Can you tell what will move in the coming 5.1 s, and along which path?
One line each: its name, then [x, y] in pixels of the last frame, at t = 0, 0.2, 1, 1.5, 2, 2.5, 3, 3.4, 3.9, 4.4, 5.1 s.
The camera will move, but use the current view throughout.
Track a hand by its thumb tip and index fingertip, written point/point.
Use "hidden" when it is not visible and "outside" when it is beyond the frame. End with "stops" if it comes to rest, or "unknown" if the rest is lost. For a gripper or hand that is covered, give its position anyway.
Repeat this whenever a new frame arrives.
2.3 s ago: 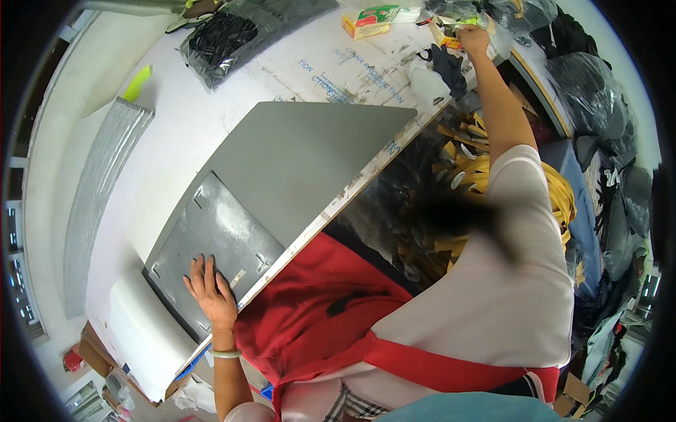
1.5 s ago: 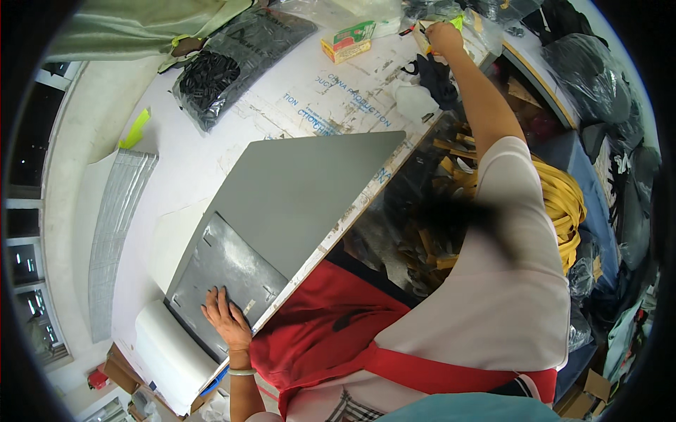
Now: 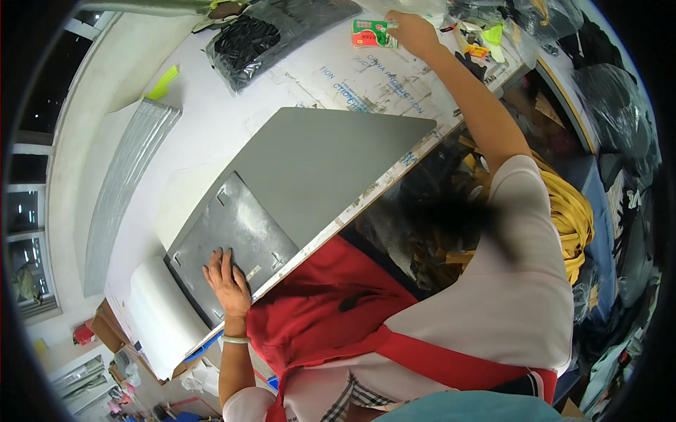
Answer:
green and yellow chalk box: [374, 34] [368, 40] [359, 67] [358, 77] [359, 71] [374, 66] stops
white tailor's chalk: hidden hidden hidden hidden hidden hidden hidden [381, 46] [353, 66] [226, 199] [179, 234]
right hand: [387, 30]/[387, 22] [380, 37]/[385, 31] [369, 79]/[365, 63] [363, 70]/[353, 66] [365, 62]/[362, 62] [370, 50]/[371, 46] [374, 58]/[374, 53] [377, 41]/[383, 36] [357, 69]/[357, 57] [223, 203]/[229, 197] [180, 237]/[187, 230]

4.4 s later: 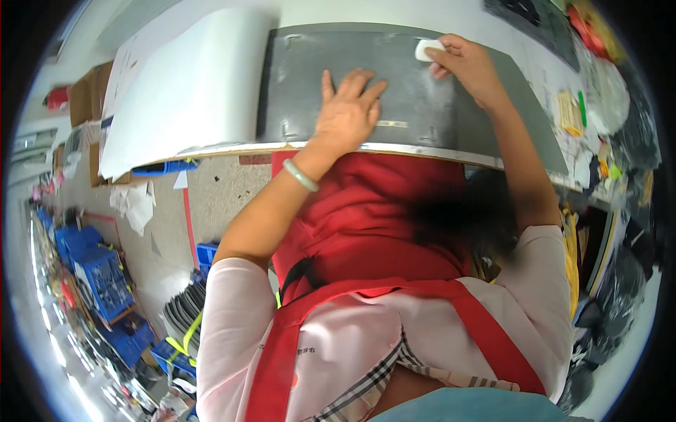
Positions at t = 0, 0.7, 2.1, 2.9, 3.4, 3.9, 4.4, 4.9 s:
white tailor's chalk: [428, 50] [304, 28] [303, 110] [302, 107] [291, 124] [452, 67] [455, 57] hidden
gray slotted template plate: [361, 87] [361, 87] [361, 87] [361, 87] [361, 87] [361, 87] [375, 86] [378, 78]
gray fabric panel with white back: [475, 118] [475, 118] [475, 118] [475, 118] [475, 118] [475, 118] [475, 118] [409, 111]
left hand: [375, 104]/[380, 84] [387, 104]/[389, 79] [395, 108]/[391, 88] [395, 98]/[392, 76] [392, 94]/[388, 73] [391, 96]/[391, 77] [380, 93]/[379, 77] [363, 136]/[362, 116]
right hand: [427, 49]/[425, 51] [303, 32]/[316, 33] [295, 112]/[297, 101] [299, 108]/[302, 95] [298, 122]/[300, 108] [444, 68]/[452, 63] [457, 59]/[452, 56] [496, 36]/[470, 22]

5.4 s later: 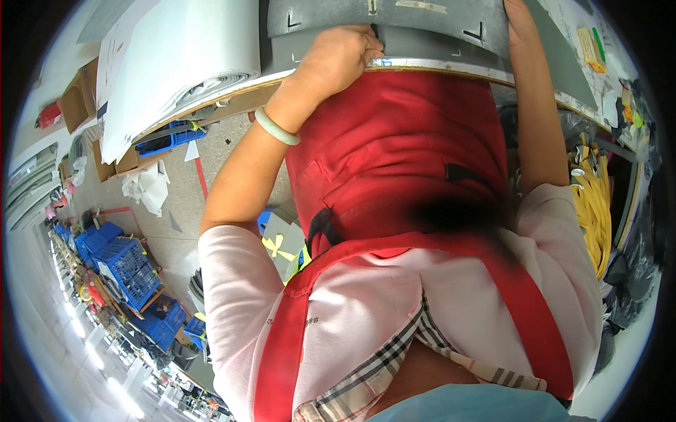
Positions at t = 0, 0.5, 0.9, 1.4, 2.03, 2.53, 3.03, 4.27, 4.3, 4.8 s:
white tailor's chalk: hidden hidden hidden hidden outside [547, 28] [553, 33] hidden hidden hidden
gray slotted template plate: [391, 8] [391, 12] [388, 14] [388, 18] outside outside outside [384, 23] [385, 23] [379, 25]
gray fabric panel with white back: [423, 44] [423, 44] [421, 45] [420, 47] [399, 36] [361, 22] [194, 41] [198, 34] stops
left hand: [373, 53]/[378, 47] [384, 54]/[380, 47] [381, 52]/[380, 51] [381, 59]/[378, 53] [514, 48]/[523, 41] outside [111, 75]/[115, 86] [322, 62]/[314, 48] [322, 62]/[314, 48] [321, 62]/[310, 54]
right hand: outside outside outside outside outside [540, 18]/[523, 8] [558, 34]/[540, 26] outside outside outside

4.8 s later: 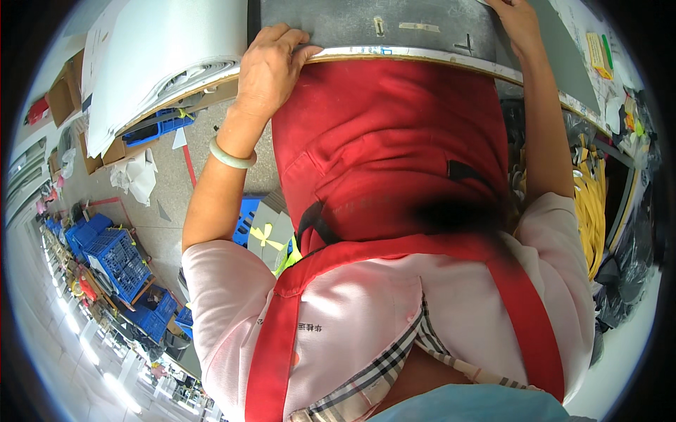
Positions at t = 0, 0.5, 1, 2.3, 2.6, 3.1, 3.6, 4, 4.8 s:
white tailor's chalk: hidden hidden hidden [495, 32] [492, 33] [467, 40] [485, 39] outside outside
right hand: outside outside outside [494, 33]/[496, 44] [489, 36]/[491, 42] [466, 43]/[467, 37] [478, 39]/[479, 32] outside outside

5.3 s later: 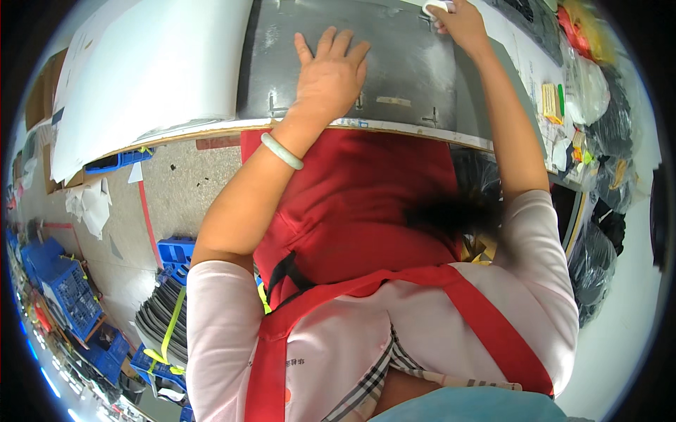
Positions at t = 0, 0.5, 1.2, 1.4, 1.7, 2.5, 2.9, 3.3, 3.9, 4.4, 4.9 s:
white tailor's chalk: [435, 7] outside outside [307, 4] [287, 88] [289, 86] [311, 68] [435, 35] [460, 44] [484, 53] [502, 64]
gray slotted template plate: [354, 60] [354, 60] [354, 60] [354, 60] [354, 60] [354, 60] [354, 60] [354, 60] [388, 22] [412, 60] [403, 68]
gray fabric panel with white back: [473, 105] [473, 105] [473, 105] [473, 105] [473, 105] [473, 105] [473, 105] [460, 104] [434, 102] [409, 101] [409, 107]
left hand: [361, 62]/[364, 42] [373, 63]/[373, 41] [376, 62]/[375, 40] [376, 63]/[374, 39] [380, 65]/[382, 48] [387, 62]/[382, 43] [366, 63]/[356, 44] [344, 58]/[341, 45] [431, 140]/[436, 134] [383, 115]/[385, 106] [370, 113]/[382, 102]
right hand: [430, 9]/[431, 9] outside outside outside [284, 80]/[285, 63] [291, 93]/[292, 75] [322, 72]/[322, 55] [430, 38]/[444, 30] [503, 40]/[485, 32] [490, 50]/[464, 41] [487, 49]/[464, 39]

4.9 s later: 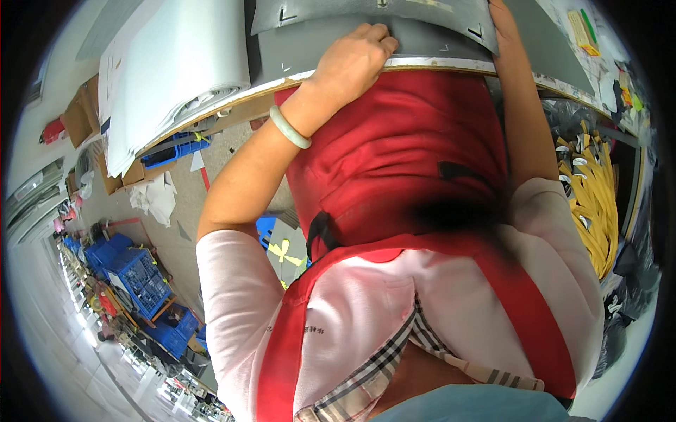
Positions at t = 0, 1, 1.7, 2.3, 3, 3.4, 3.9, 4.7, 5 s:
white tailor's chalk: outside [547, 6] outside hidden hidden hidden hidden outside outside
gray slotted template plate: [380, 4] outside [382, 15] [370, 26] [363, 35] [363, 37] [364, 29] stops
gray fabric panel with white back: [412, 42] [199, 38] [179, 65] stops
left hand: [380, 59]/[390, 47] [114, 58]/[104, 64] [224, 56]/[224, 46] [316, 68]/[311, 56] [307, 69]/[300, 62] [307, 69]/[301, 63] [305, 72]/[297, 64] [354, 42]/[350, 37] [389, 15]/[383, 16]
right hand: outside [552, 10]/outside outside outside outside outside outside outside outside

